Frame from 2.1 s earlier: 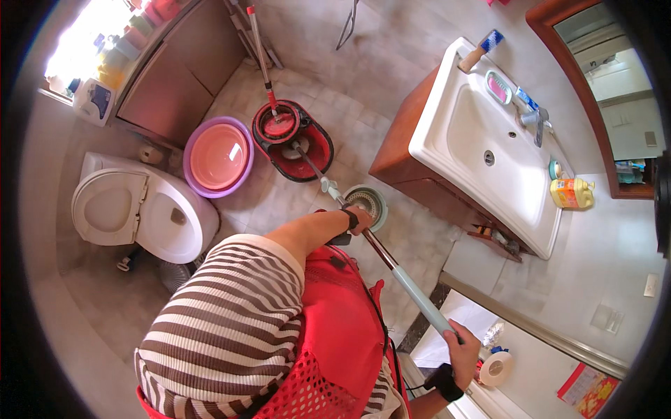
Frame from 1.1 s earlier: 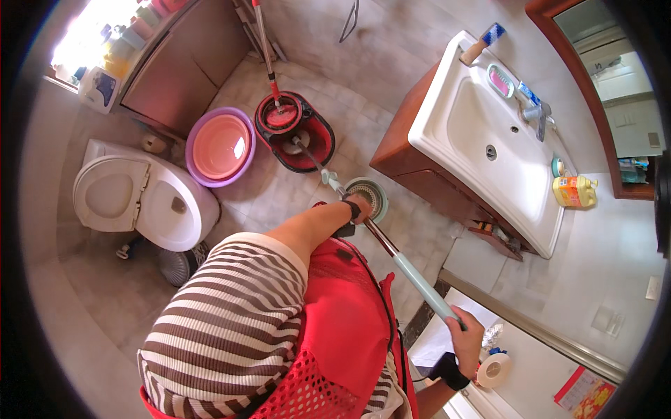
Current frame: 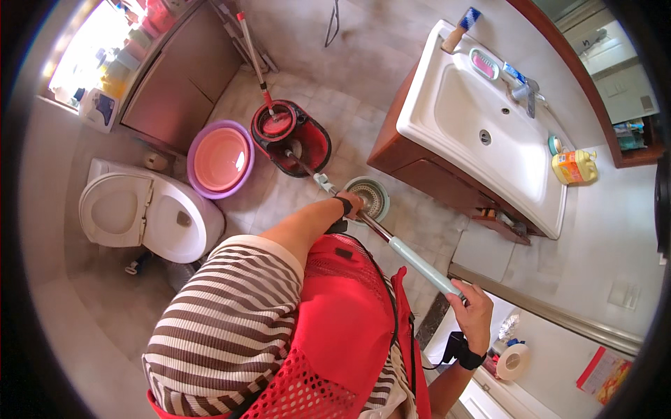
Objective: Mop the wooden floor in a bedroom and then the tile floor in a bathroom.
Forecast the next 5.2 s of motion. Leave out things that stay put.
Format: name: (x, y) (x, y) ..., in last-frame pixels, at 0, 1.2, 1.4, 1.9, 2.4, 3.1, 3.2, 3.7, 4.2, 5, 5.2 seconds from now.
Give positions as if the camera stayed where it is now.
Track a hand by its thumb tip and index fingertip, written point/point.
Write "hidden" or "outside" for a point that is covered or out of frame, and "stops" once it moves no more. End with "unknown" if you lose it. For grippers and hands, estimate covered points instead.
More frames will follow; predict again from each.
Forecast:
mint green spin mop: (363, 216) (367, 226) (387, 238) (383, 224) (386, 237) (381, 225) (372, 219) (382, 222) (383, 227) (386, 251) (394, 263)
left hand: (355, 217)/(355, 211) (355, 228)/(360, 221) (375, 242)/(382, 239) (372, 229)/(374, 219) (371, 244)/(376, 236) (371, 234)/(376, 222) (361, 228)/(366, 218) (370, 231)/(376, 226) (371, 238)/(379, 227) (366, 253)/(370, 247) (377, 263)/(382, 257)
right hand: (453, 295)/(459, 283) (456, 317)/(462, 304) (480, 336)/(478, 331) (484, 318)/(491, 301) (482, 331)/(483, 324) (483, 319)/(490, 306) (467, 304)/(474, 292) (472, 316)/(469, 317) (488, 324)/(493, 310) (464, 341)/(476, 337) (463, 346)/(473, 344)

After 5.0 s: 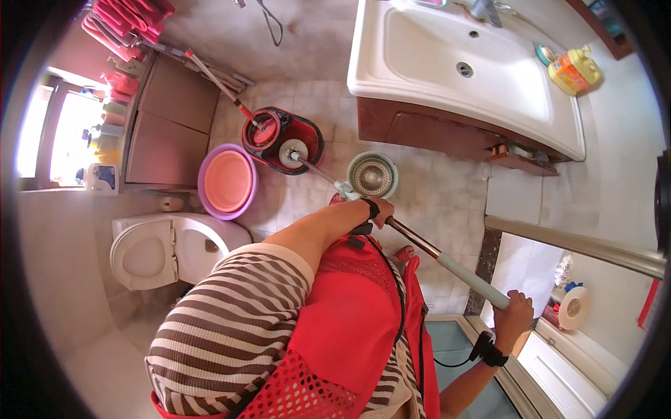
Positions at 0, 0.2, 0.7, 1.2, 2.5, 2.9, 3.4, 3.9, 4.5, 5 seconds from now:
mint green spin mop: (390, 221) (403, 232) (411, 231) (412, 225) (486, 273) (477, 270) (483, 267) (504, 250) (402, 179) (262, 178)
left hand: (376, 229)/(379, 222) (390, 236)/(394, 229) (394, 236)/(395, 227) (395, 230)/(396, 222) (479, 280)/(482, 276) (466, 275)/(469, 269) (474, 269)/(475, 265) (505, 249)/(502, 244) (409, 167)/(407, 157) (240, 170)/(232, 174)
right hand: (499, 303)/(510, 296) (503, 307)/(514, 303) (500, 299)/(508, 294) (501, 290)/(510, 284) (551, 335)/(557, 331) (544, 332)/(550, 327) (552, 327)/(557, 326) (584, 308)/(601, 287) (601, 278)/(617, 268) (590, 271)/(600, 257)

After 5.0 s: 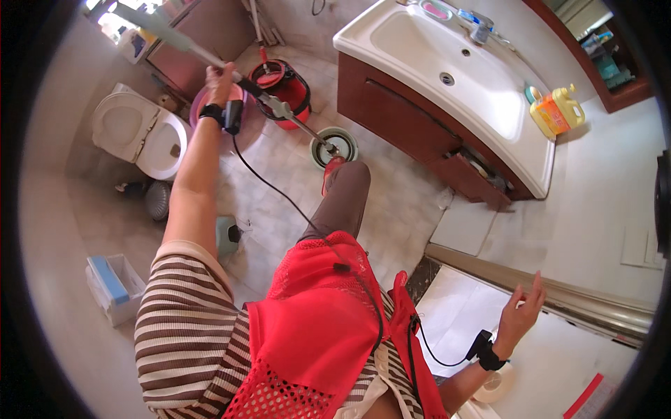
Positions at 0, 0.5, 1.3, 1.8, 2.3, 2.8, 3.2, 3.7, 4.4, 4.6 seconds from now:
mint green spin mop: (241, 81) (315, 77) (339, 80) (339, 35) (311, 10) (342, 42) (343, 9) (341, 39) (331, 49) (326, 18)
left hand: (230, 64)/(223, 67) (324, 58)/(316, 58) (348, 112)/(349, 114) (365, 44)/(376, 35) outside/(382, 1) (393, 15)/(385, 21) (389, 34)/(381, 37) (366, 69)/(364, 63) (354, 72)/(353, 74) (361, 46)/(361, 48)
right hand: (523, 288)/(539, 272) (448, 150)/(449, 136) outside outside outside unknown

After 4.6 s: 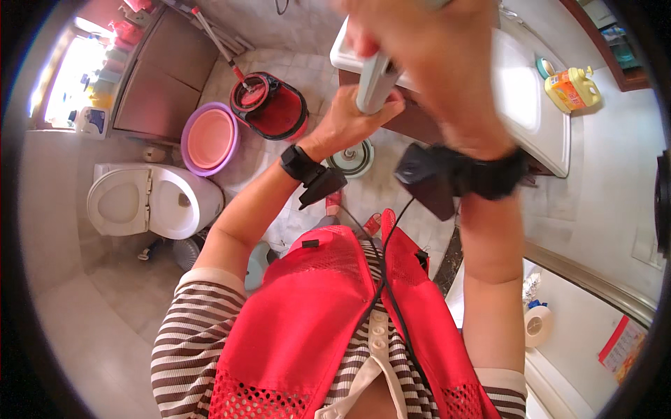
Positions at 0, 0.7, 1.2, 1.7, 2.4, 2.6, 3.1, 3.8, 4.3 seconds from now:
mint green spin mop: (366, 107) (331, 148) (317, 92) (339, 137) (326, 94) (345, 105) (352, 135) (367, 97) (368, 142)
left hand: (399, 106)/(395, 102) (362, 144)/(363, 142) (359, 122)/(360, 122) (363, 149)/(363, 149) (365, 129)/(365, 122) (369, 137)/(369, 129) (365, 143)/(365, 132) (377, 133)/(377, 124) (375, 152)/(377, 134)
right hand: outside (318, 137)/(327, 130) (262, 45)/(284, 22) (321, 136)/(327, 122) (303, 61)/(313, 41) (322, 83)/(333, 72) (343, 129)/(351, 126) (352, 68)/(364, 49) (359, 133)/(364, 126)

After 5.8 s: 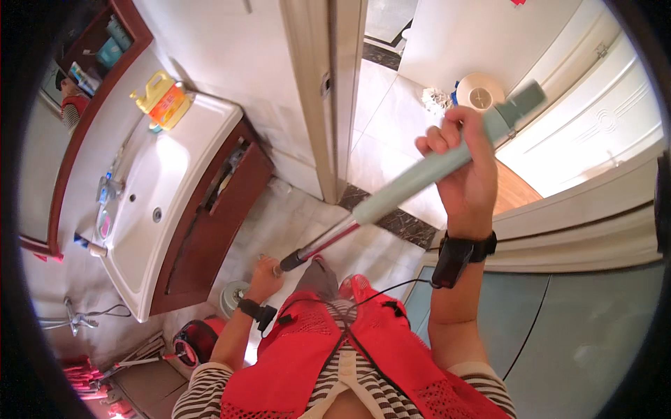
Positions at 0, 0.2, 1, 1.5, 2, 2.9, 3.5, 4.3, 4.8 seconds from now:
mint green spin mop: (299, 258) (335, 223) (457, 98) (417, 55) (382, 18) (300, 4) outside (205, 7) (180, 15)
left hand: (280, 272)/(278, 270) (314, 249)/(313, 245) (427, 146)/(426, 141) (398, 104)/(391, 100) (378, 65)/(366, 56) (303, 48)/(297, 50) (258, 33)/(258, 32) (214, 35)/(212, 36) (192, 37)/(191, 38)
right hand: (479, 114)/(452, 112) (544, 117)/(509, 77) (565, 51)/(557, 42) (503, 3)/(496, 1) outside outside outside outside outside

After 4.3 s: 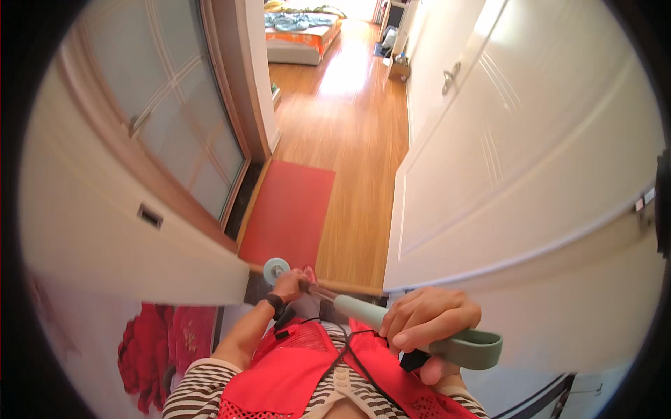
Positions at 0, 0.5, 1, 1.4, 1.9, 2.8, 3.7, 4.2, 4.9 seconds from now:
mint green spin mop: (312, 288) (319, 153) (330, 93) (335, 76) (345, 43) (354, 26) (369, 7) (363, 2) outside
left hand: (305, 291)/(306, 282) (318, 199)/(317, 196) (317, 151)/(312, 153) (321, 130)/(320, 131) (336, 86)/(334, 87) (345, 59)/(342, 61) (365, 29)/(364, 30) (360, 23)/(359, 23) (365, 14)/(365, 14)
right hand: (433, 385)/(400, 338) (413, 81)/(371, 85) (397, 21)/(384, 22) (383, 14)/(377, 17) outside/(385, 2) outside outside outside outside

